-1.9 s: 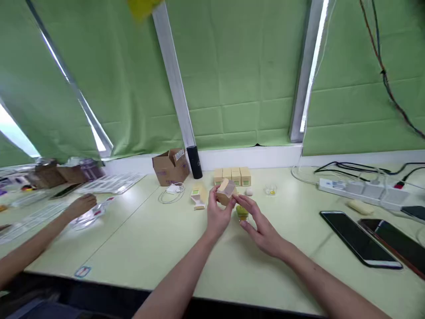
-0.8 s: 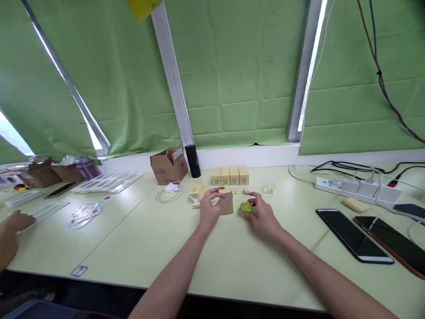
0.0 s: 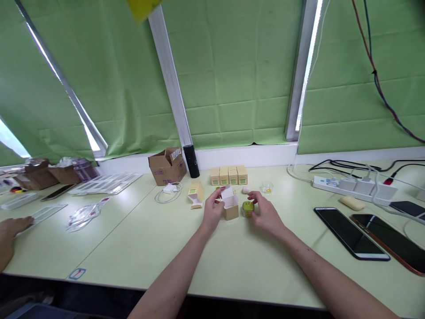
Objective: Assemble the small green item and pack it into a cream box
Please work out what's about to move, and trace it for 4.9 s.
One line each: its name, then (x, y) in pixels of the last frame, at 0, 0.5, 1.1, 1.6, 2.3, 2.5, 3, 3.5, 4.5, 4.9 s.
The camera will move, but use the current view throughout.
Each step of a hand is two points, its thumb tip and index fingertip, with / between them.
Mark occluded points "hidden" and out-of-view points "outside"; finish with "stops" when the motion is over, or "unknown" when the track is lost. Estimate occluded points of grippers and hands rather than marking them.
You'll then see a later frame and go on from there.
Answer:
small cream cardboard box: (230, 207) (233, 209) (237, 213) (239, 213) (240, 215) stops
assembled green and clear item: (248, 209) (249, 206) (256, 189) (251, 192) (250, 197) (246, 201) (240, 208) (238, 211) stops
left hand: (223, 203)/(226, 188) (223, 206)/(227, 188) (228, 208)/(232, 190) (229, 210)/(233, 190) (229, 214)/(234, 190) (229, 214)/(235, 190) (230, 215)/(234, 191) (231, 215)/(234, 190) (229, 209)/(234, 191) (232, 210)/(234, 191)
right hand: (253, 213)/(249, 197) (250, 210)/(252, 193) (259, 193)/(269, 181) (255, 195)/(261, 185) (248, 202)/(251, 193) (245, 206)/(246, 196) (242, 213)/(240, 206) (241, 206)/(240, 209) (251, 199)/(243, 201) (253, 201)/(248, 197)

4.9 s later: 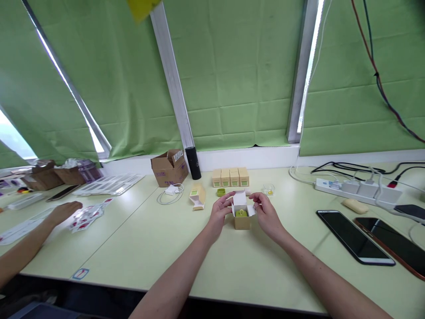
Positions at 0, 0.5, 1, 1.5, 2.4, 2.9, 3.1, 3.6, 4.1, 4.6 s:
left hand: (234, 211)/(236, 193) (240, 210)/(236, 195) (241, 211)/(235, 195) (240, 212)/(235, 195) (241, 212)/(235, 195) (240, 212)/(232, 196) (240, 212)/(232, 198) (239, 212)/(234, 203) stops
right hand: (255, 203)/(250, 199) (254, 202)/(252, 199) (253, 208)/(252, 199) (249, 208)/(251, 200) (244, 208)/(248, 203) (244, 209)/(248, 204) (244, 208)/(247, 204) (244, 209)/(246, 204) (247, 210)/(246, 206) (247, 212)/(247, 209)

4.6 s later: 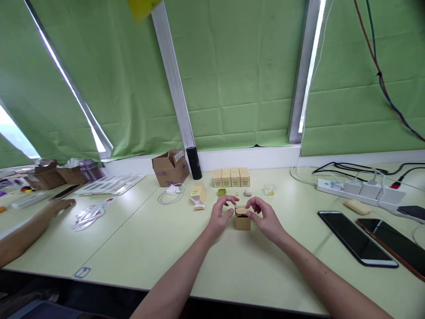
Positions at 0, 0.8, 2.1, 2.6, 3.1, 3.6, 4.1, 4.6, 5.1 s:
small cream cardboard box: (242, 220) (243, 219) (243, 217) (242, 215) (244, 213) (245, 212) (245, 211) (256, 183) (258, 177)
left hand: (235, 209)/(236, 206) (240, 216)/(238, 214) (226, 213)/(233, 211) (229, 215)/(238, 203) (227, 213)/(234, 212) stops
right hand: (248, 212)/(248, 210) (249, 216)/(249, 213) (253, 214)/(252, 206) (249, 220)/(250, 205) (259, 210)/(257, 205) (258, 215)/(255, 205) (253, 218)/(250, 200) (258, 188)/(258, 177) (262, 179)/(261, 172)

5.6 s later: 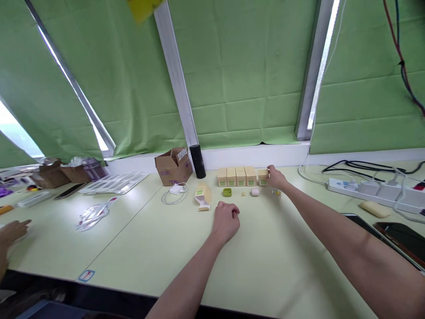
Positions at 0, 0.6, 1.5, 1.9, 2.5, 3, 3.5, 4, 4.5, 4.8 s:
green plastic shell: (227, 192) (227, 192) (227, 192) (227, 192) (227, 192) (226, 192) (245, 200) (251, 205) stops
left hand: (233, 215)/(240, 215) (233, 214)/(240, 215) (235, 214)/(241, 215) (233, 213)/(239, 214) (225, 201)/(223, 189) (225, 197)/(225, 185) (238, 208)/(243, 194) (245, 213)/(248, 198) (249, 212)/(248, 198) (250, 207)/(246, 198)
right hand: (267, 179)/(267, 169) (267, 185)/(261, 181) (267, 182)/(263, 175) (260, 207)/(259, 204) (260, 213)/(256, 212) (259, 214)/(255, 209) (256, 217)/(254, 200) (257, 213)/(256, 198) (261, 209)/(260, 198) (260, 211)/(257, 196)

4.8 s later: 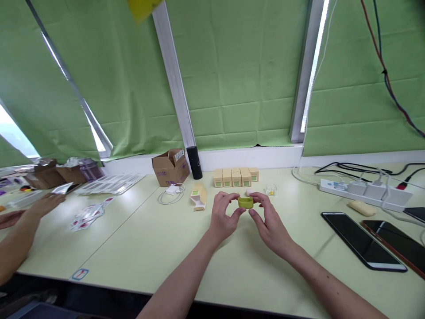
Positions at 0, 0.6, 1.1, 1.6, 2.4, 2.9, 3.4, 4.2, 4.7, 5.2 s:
green plastic shell: (246, 203) (244, 207) (247, 203) (248, 204) (227, 191) (227, 193) (228, 193) (235, 196) (238, 200) (240, 201)
tiny yellow part: (238, 194) (238, 194) (238, 194) (238, 194) (238, 194) (238, 193) (243, 196) (256, 202) stops
left hand: (243, 206)/(240, 198) (237, 199)/(236, 208) (240, 205)/(241, 207) (244, 210)/(242, 195) (227, 195)/(224, 186) (228, 199)/(225, 188) (230, 198)/(225, 188) (238, 202)/(232, 191) (241, 205)/(235, 193) (245, 210)/(236, 196)
right hand: (252, 209)/(250, 196) (248, 214)/(245, 199) (249, 208)/(247, 197) (250, 204)/(250, 197) (247, 215)/(241, 212) (242, 195)/(240, 197) (244, 206)/(240, 208) (255, 199)/(258, 202) (256, 196)/(255, 197) (253, 201)/(255, 200)

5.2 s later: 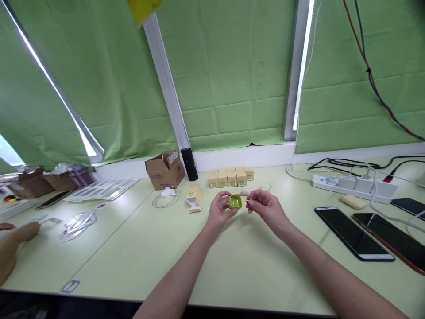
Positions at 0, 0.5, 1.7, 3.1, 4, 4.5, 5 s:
left hand: (240, 210)/(231, 196) (242, 211)/(233, 197) (248, 217)/(238, 201) (244, 216)/(235, 200) (247, 220)/(237, 203) (244, 215)/(235, 199) (244, 214)/(236, 196)
right hand: (247, 201)/(250, 199) (245, 202)/(246, 199) (249, 206)/(243, 205) (248, 209)/(240, 204) (248, 207)/(243, 209) (249, 208)/(243, 201) (247, 211)/(238, 198)

